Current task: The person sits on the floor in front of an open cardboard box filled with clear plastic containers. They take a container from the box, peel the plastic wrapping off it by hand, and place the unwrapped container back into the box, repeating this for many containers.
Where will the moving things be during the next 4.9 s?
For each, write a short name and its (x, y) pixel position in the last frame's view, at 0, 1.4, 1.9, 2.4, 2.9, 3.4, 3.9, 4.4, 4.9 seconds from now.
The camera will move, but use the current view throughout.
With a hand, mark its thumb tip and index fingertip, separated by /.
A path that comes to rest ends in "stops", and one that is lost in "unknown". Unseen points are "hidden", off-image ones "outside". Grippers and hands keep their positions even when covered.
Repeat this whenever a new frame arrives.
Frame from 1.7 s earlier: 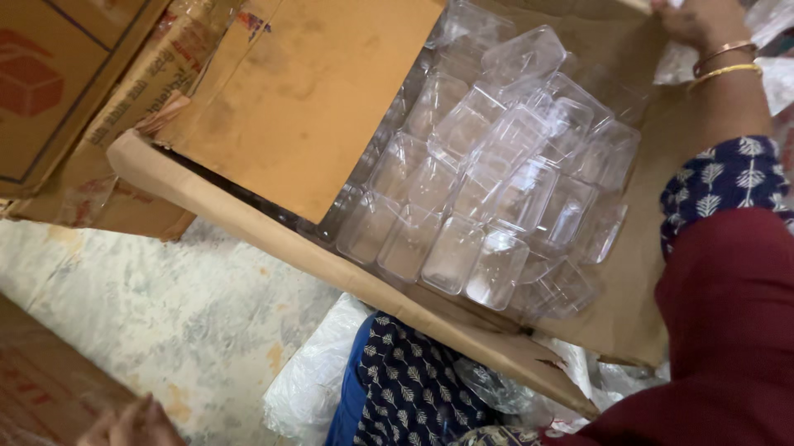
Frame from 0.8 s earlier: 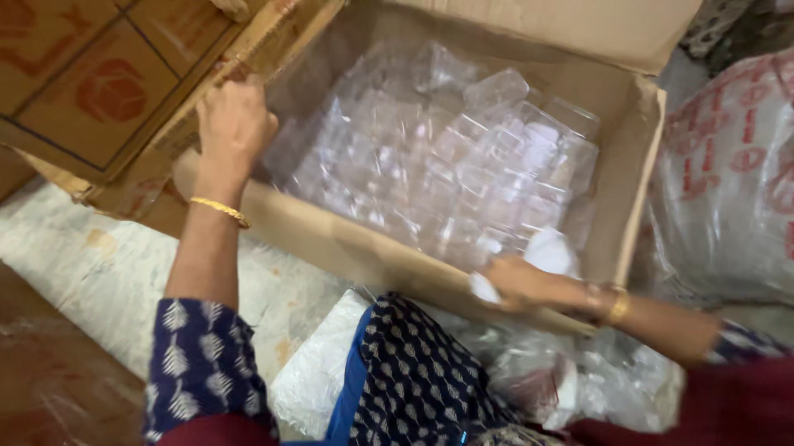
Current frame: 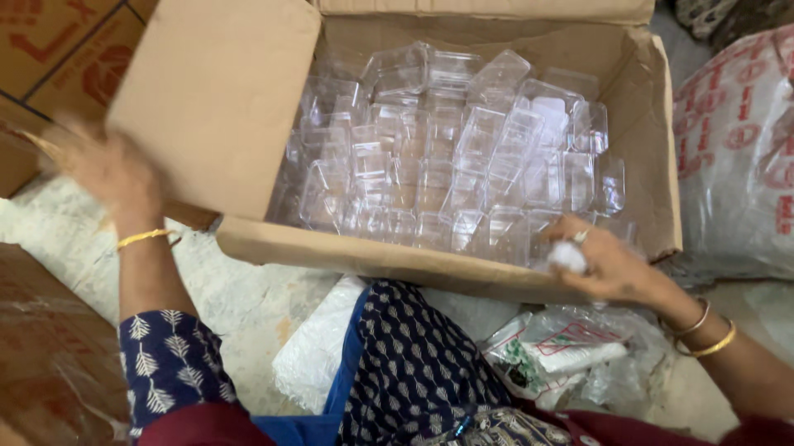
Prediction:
open cardboard box: (453, 149) (446, 170) stops
bunch of thin plastic bags: (571, 258) (584, 226) (610, 248) (535, 305) (486, 322) (472, 327) (473, 342) (458, 350) (457, 336)
clear plastic container: hidden (519, 204) (554, 226) (467, 271) (425, 318) (412, 323) (403, 328) (398, 332) (375, 355)
left hand: (132, 137)/(105, 115) (492, 169)/(502, 175) (458, 233)/(464, 178) (438, 296)/(415, 247) (419, 345)/(402, 315) (430, 383)/(403, 351) (418, 372)/(399, 317) (403, 383)/(392, 322) (389, 363)/(360, 325)
right hand: (560, 270)/(547, 242) (593, 208)/(582, 148) (623, 229)/(626, 160) (503, 312)/(528, 226) (457, 341)/(481, 259) (440, 344)/(466, 270) (440, 363)/(459, 281) (427, 373)/(439, 298) (416, 350)/(416, 300)

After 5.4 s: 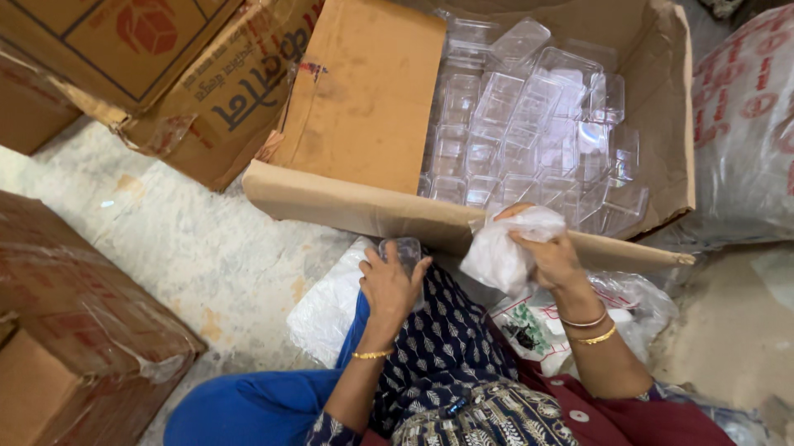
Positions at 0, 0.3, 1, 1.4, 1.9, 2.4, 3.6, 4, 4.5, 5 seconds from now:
bunch of thin plastic bags: (506, 248) (487, 256) (442, 280) (439, 283) (430, 279) (427, 289) (456, 305) (461, 298) (419, 303) (475, 236)
clear plastic container: (402, 266) (400, 277) (375, 260) (375, 260) (375, 260) (375, 260) (391, 269) (407, 276) (369, 329) hidden
thin clear plastic bag: hidden hidden hidden hidden hidden (407, 312) (420, 299) (431, 297) (378, 356) hidden
left hand: (426, 261)/(391, 245) (396, 255)/(369, 240) (397, 267)/(397, 266) (416, 287)/(413, 283) (391, 279)/(393, 270) (367, 287)/(372, 287) (361, 285)/(365, 283) (374, 284)/(378, 282) (322, 322)/(332, 319) (67, 412)/(70, 402)
right hand: (508, 237)/(505, 221) (486, 237)/(500, 238) (438, 253)/(452, 253) (448, 244)/(445, 249) (434, 247)/(437, 237) (431, 257)/(430, 265) (418, 269)/(418, 270) (427, 278)/(428, 270) (406, 274)/(410, 266) (488, 223)/(497, 209)

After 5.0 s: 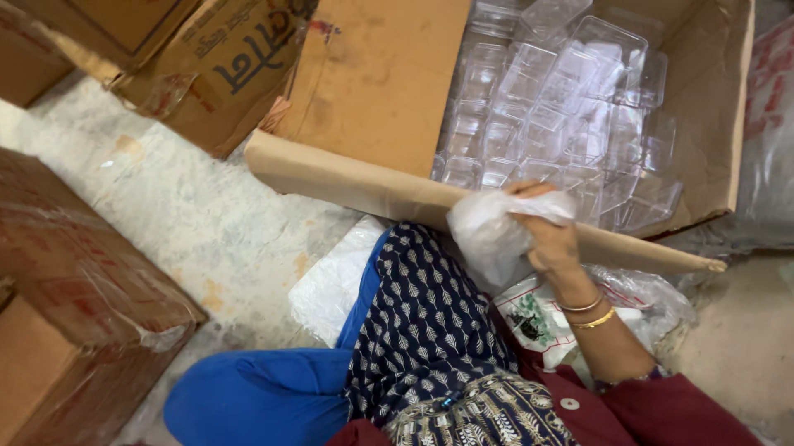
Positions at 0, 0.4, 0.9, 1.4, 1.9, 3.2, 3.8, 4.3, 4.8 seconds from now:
bunch of thin plastic bags: (499, 225) (589, 210) (607, 187) (599, 191) (573, 176) (502, 133) (446, 321) (448, 294) (416, 263)
clear plastic container: (524, 77) (524, 77) (524, 77) (506, 51) (483, 58) (483, 58) (392, 267) (394, 261) (269, 315)
thin clear plastic bag: hidden hidden hidden hidden hidden (492, 119) (398, 319) (403, 281) (280, 332)
left hand: (107, 365)/(108, 356) (276, 173)/(273, 153) (512, 104)/(484, 47) (499, 85)/(490, 45) (558, 105)/(555, 98) (456, 74)/(454, 75) (363, 292)/(366, 291) (367, 262)/(371, 263) (227, 314)/(236, 297)
right hand: (513, 214)/(524, 201) (605, 176)/(613, 174) (618, 153)/(637, 154) (620, 157)/(632, 148) (602, 131)/(609, 130) (496, 124)/(493, 108) (425, 275)/(430, 285) (417, 253)/(417, 251) (411, 242)/(408, 223)

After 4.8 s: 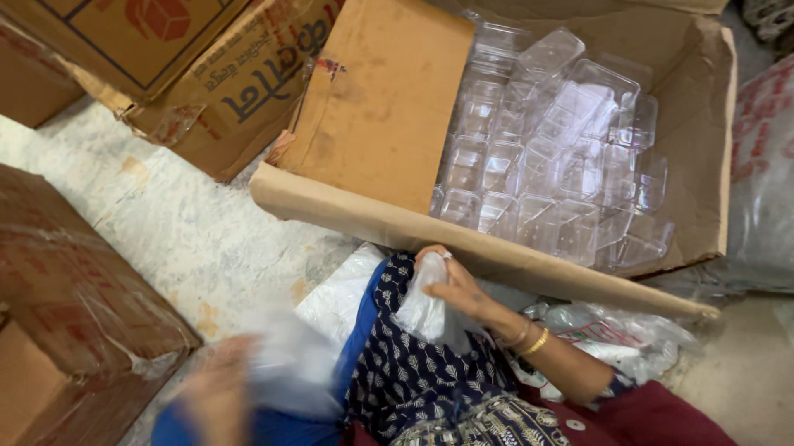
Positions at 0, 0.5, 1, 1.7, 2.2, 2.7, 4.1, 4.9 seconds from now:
open cardboard box: (502, 142) (502, 142) (502, 142) (502, 142) (502, 142) (502, 142) (502, 142) (470, 125)
bunch of thin plastic bags: (428, 304) (457, 267) (486, 257) (572, 219) (568, 196) (461, 354) (605, 152) (695, 192)
thin clear plastic bag: hidden hidden hidden (558, 157) (572, 163) (427, 373) hidden hidden
clear plastic container: hidden hidden (552, 111) (552, 111) (552, 111) (395, 296) hidden hidden
left hand: (241, 352)/(250, 334) (140, 361)/(132, 348) (474, 255)/(466, 230) (518, 117)/(521, 108) (539, 103)/(540, 96) (357, 333)/(359, 332) unknown
right hand: (423, 283)/(421, 264) (469, 257)/(479, 245) (486, 233)/(493, 230) (596, 138)/(592, 140) (572, 147)/(568, 150) (438, 334)/(438, 326) (588, 120)/(599, 92) (668, 138)/(693, 122)

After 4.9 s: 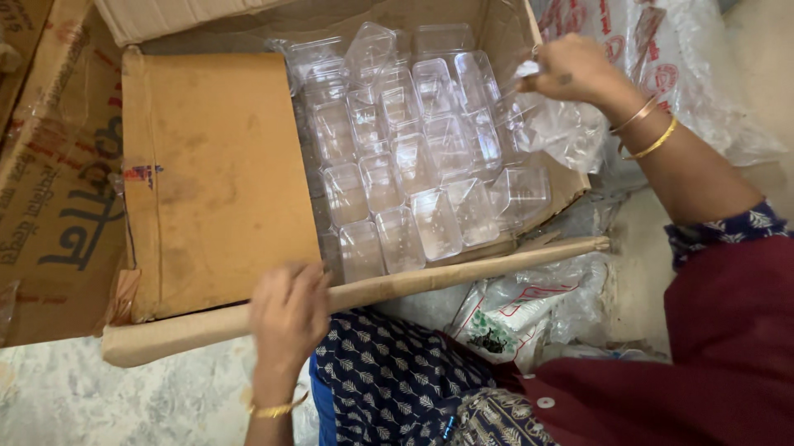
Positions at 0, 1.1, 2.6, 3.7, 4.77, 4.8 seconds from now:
open cardboard box: (341, 173) (368, 148) (380, 156) stops
bunch of thin plastic bags: (561, 124) (518, 124) (508, 122) (518, 141) (434, 352) (433, 352)
left hand: (319, 281)/(315, 270) (68, 272)/(49, 278) (154, 75)/(154, 35) (263, 135)/(244, 115) (402, 410)/(362, 381) (401, 411)/(361, 382)
right hand: (518, 89)/(531, 66) (491, 104)/(500, 85) (493, 114)/(494, 94) (484, 134)/(481, 112) (419, 387)/(385, 349) (420, 389)/(382, 349)

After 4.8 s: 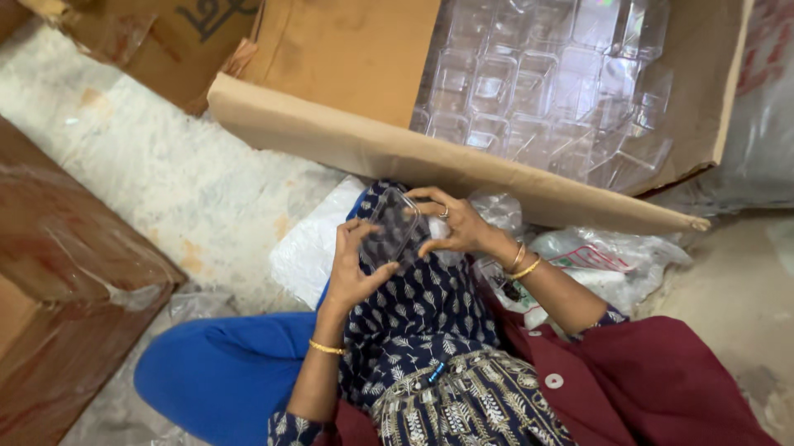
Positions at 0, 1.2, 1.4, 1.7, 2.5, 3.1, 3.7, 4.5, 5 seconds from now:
bunch of thin plastic bags: (447, 235) (417, 235) (416, 237) (415, 234) (404, 239) (401, 237) (405, 237) (400, 238) (415, 232)
clear plastic container: (393, 232) (377, 250) (377, 251) (376, 251) (364, 255) (363, 257) (364, 256) (360, 254) (358, 217)
left hand: (397, 266)/(377, 226) (371, 293)/(363, 250) (373, 293)/(366, 250) (371, 292)/(365, 248) (363, 292)/(355, 242) (353, 294)/(348, 241) (357, 293)/(353, 240) (355, 295)/(353, 243) (374, 242)/(349, 212)
right hand: (420, 259)/(406, 211) (391, 266)/(378, 203) (394, 268)/(375, 204) (395, 268)/(375, 203) (381, 271)/(359, 203) (378, 273)/(357, 203) (380, 273)/(362, 202) (371, 275)/(359, 201) (391, 226)/(397, 182)

